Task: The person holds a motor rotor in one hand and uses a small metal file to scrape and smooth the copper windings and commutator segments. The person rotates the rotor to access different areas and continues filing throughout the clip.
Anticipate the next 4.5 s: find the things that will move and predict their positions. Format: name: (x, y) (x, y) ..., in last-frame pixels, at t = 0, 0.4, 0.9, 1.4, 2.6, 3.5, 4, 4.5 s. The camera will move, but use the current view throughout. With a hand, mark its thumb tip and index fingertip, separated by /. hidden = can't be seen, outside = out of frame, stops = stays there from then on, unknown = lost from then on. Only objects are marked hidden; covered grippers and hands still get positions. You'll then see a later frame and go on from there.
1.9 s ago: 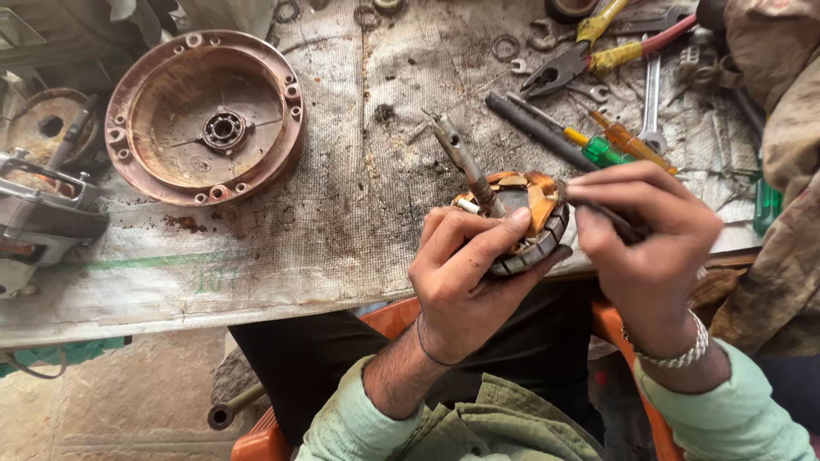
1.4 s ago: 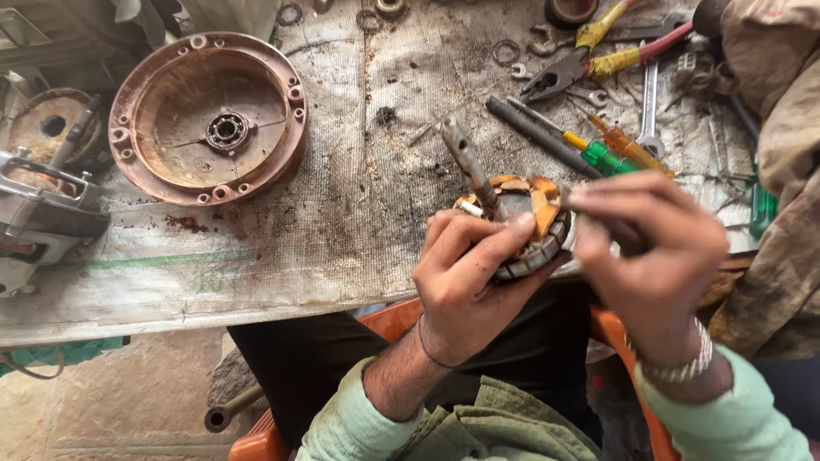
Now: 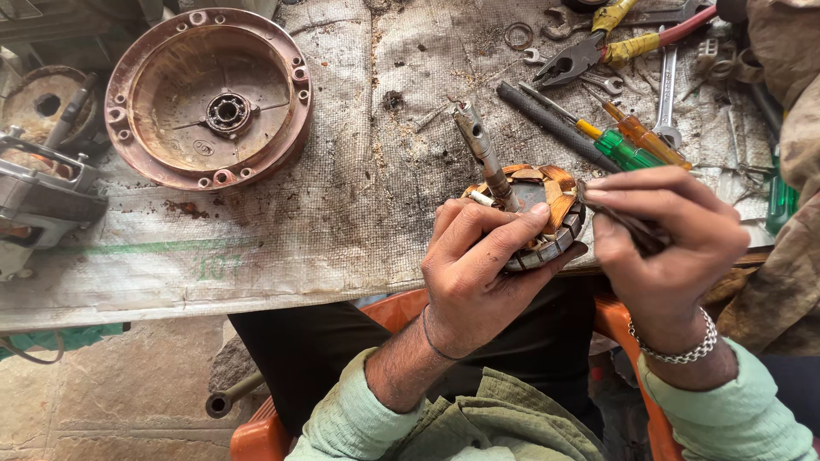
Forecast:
motor rotor with copper windings and shaft: (528, 214) (527, 213) (528, 215) (528, 211) (529, 213) (497, 213) (507, 220) (522, 220)
folded dark sandpaper piece: (633, 228) (621, 244) (621, 251) (599, 253) (625, 233) (600, 217) (603, 244) (603, 271)
left hand: (565, 251)/(543, 212) (560, 251)/(541, 207) (553, 253)/(542, 208) (553, 248)/(545, 205) (554, 255)/(511, 202) (537, 230)/(491, 179) (545, 243)/(525, 205) (553, 253)/(550, 209)
right hand: (610, 201)/(603, 187) (596, 227)/(596, 206) (581, 238)/(588, 214) (583, 243)/(588, 220) (599, 212)/(608, 192) (588, 200)/(591, 185) (577, 220)/(574, 196) (580, 231)/(584, 215)

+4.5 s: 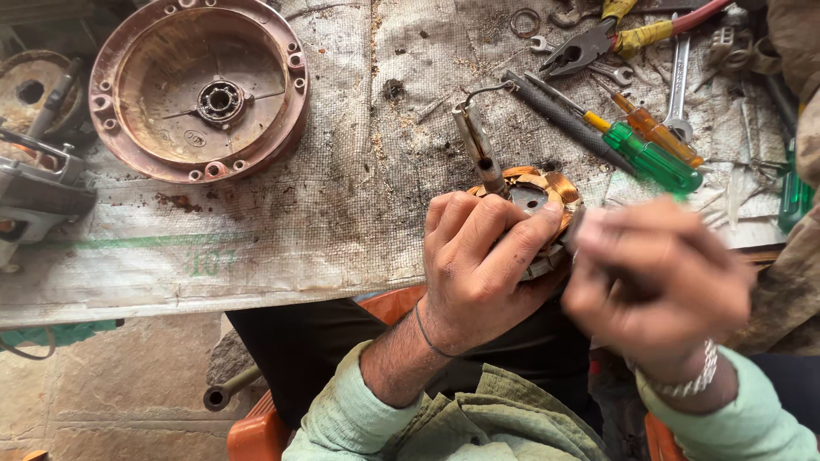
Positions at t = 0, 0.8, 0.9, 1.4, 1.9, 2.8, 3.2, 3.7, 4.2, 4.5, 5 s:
folded dark sandpaper piece: (612, 271) (596, 306) (625, 252) (617, 276) (608, 291) (615, 265) (593, 305) (632, 235) (634, 228) (631, 273) (627, 262)
left hand: (560, 252)/(559, 207) (558, 256)/(560, 206) (560, 253)/(557, 205) (562, 256)/(556, 210) (559, 259)/(556, 213) (558, 262)/(552, 218) (559, 262)/(552, 218) (564, 261)/(551, 224) (564, 262)/(545, 226) stops
right hand: (589, 229)/(594, 213) (579, 268)/(591, 250) (588, 256)/(597, 235) (575, 240)/(588, 223) (588, 249)/(600, 233) (579, 252)/(587, 235) (564, 271)/(574, 249) (604, 232)/(602, 214) (601, 210)/(597, 193) (603, 223)/(598, 204) (597, 236)/(594, 216)

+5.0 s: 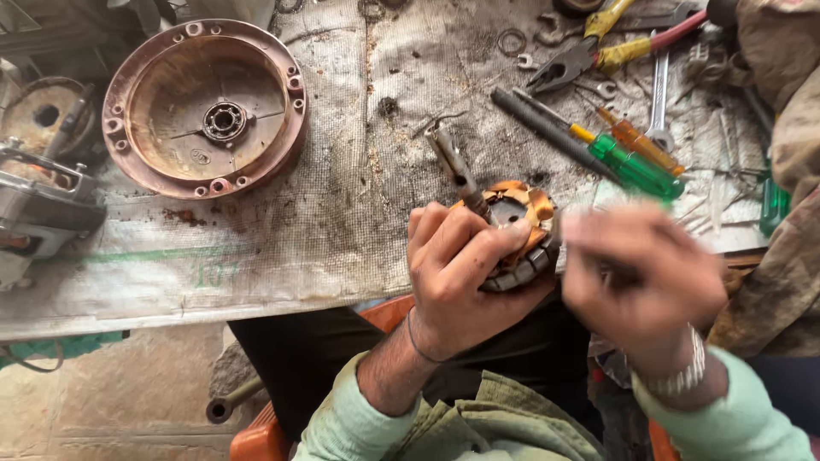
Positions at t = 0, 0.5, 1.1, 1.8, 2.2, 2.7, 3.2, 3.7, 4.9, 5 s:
motor rotor with copper windings and shaft: (509, 232) (510, 234) (509, 233) (508, 230) (508, 231) (509, 231) (509, 232) (507, 231) (511, 215) (510, 215)
folded dark sandpaper piece: (607, 266) (608, 234) (578, 305) (567, 306) (571, 309) (566, 314) (551, 326) (564, 320) (600, 221) (600, 220)
left hand: (549, 267)/(527, 234) (549, 268)/(525, 238) (546, 266)/(529, 235) (542, 267)/(527, 231) (541, 266)/(531, 229) (541, 270)/(532, 230) (537, 268)/(535, 229) (541, 264)/(533, 229) (552, 243)/(508, 188) (553, 245)/(505, 193)
right hand: (579, 242)/(575, 224) (583, 222)/(576, 210) (554, 261)/(565, 248) (558, 272)/(560, 250) (551, 268)/(559, 252) (545, 274)/(554, 255) (546, 282)/(549, 271) (541, 279)/(557, 260) (587, 212)/(581, 190) (589, 209)/(584, 191)

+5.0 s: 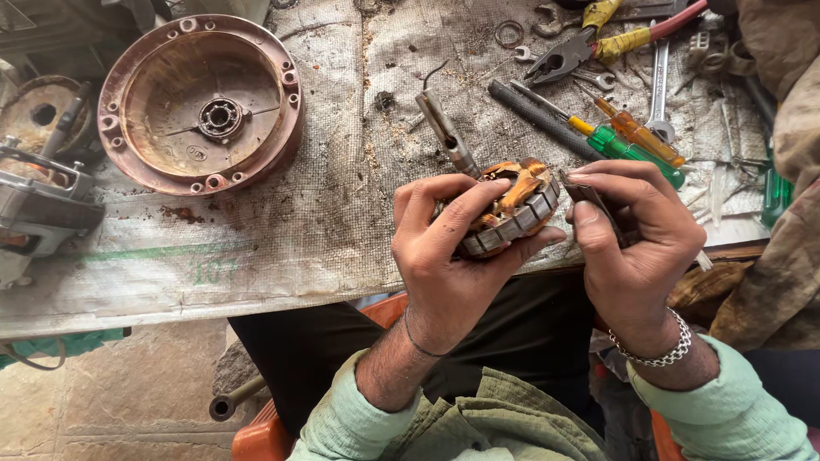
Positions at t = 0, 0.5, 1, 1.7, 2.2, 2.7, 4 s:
motor rotor with copper windings and shaft: (506, 207) (447, 199) (423, 202) (405, 176) (384, 190) (370, 197) (351, 185)
folded dark sandpaper piece: (597, 211) (588, 211) (637, 193) hidden hidden (492, 243) hidden
dirty beige cloth rag: (793, 215) (793, 215) (793, 215) (749, 313) (595, 123) (596, 163) (590, 120)
left hand: (550, 236)/(500, 185) (491, 232)/(427, 185) (454, 242)/(391, 197) (312, 200)/(369, 164) (285, 227)/(346, 184) (279, 236)/(328, 190) (263, 235)/(297, 171)
right hand: (586, 200)/(580, 182) (579, 208)/(577, 186) (595, 194)/(664, 127) (663, 283)/(733, 214) (542, 161)/(559, 68) (486, 250)/(472, 214) (526, 197)/(551, 198)

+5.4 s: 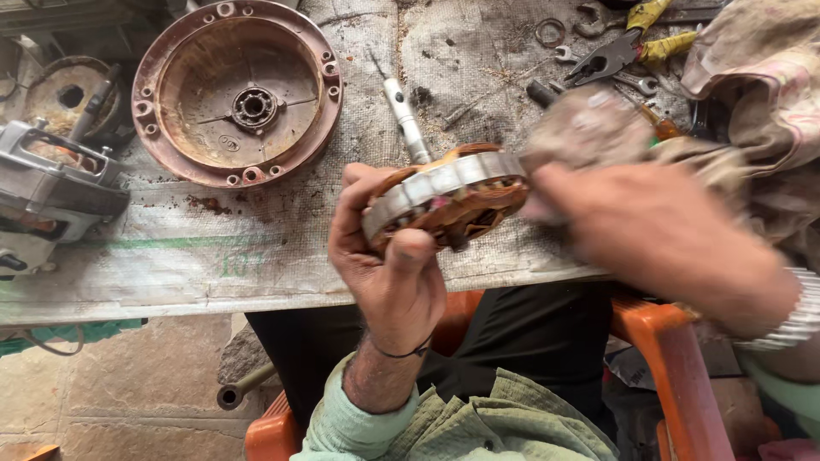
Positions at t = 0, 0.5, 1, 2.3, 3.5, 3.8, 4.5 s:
motor rotor with copper windings and shaft: (443, 196) (523, 211) (558, 188) (560, 203) (561, 215) stops
folded dark sandpaper piece: (538, 205) (594, 204) (681, 202) (646, 231) (654, 248) (613, 304) (649, 291)
dirty beige cloth rag: (717, 147) (816, 143) outside stops
left hand: (414, 252)/(403, 189) (567, 242)/(520, 188) (612, 209)/(566, 150) (584, 225)/(571, 166) (592, 234)/(582, 185) (577, 245)/(577, 187) (589, 233)/(577, 190)
right hand: (556, 215)/(572, 204) (720, 108)/(741, 90) (652, 197)/(694, 168) (604, 221)/(623, 199) (616, 228)/(623, 213) (581, 282)/(594, 251) (622, 250)/(619, 233)

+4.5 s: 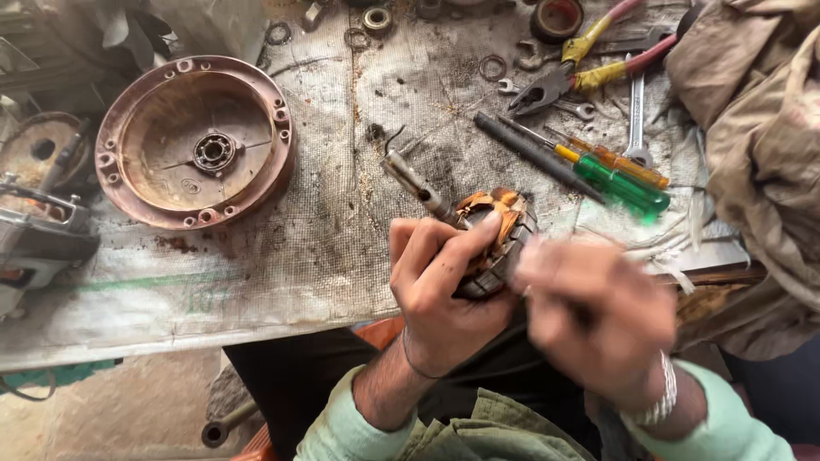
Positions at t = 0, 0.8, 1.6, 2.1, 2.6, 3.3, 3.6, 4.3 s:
folded dark sandpaper piece: (569, 307) (529, 313) (537, 311) (529, 313) (531, 316) (536, 311) (543, 320) (597, 194)
right hand: (547, 270)/(538, 255) (510, 291)/(518, 267) (521, 285)/(526, 263) (515, 292)/(522, 270) (511, 295)/(520, 273) (518, 282)/(530, 266) (520, 287)/(529, 270) (607, 200)/(595, 190)

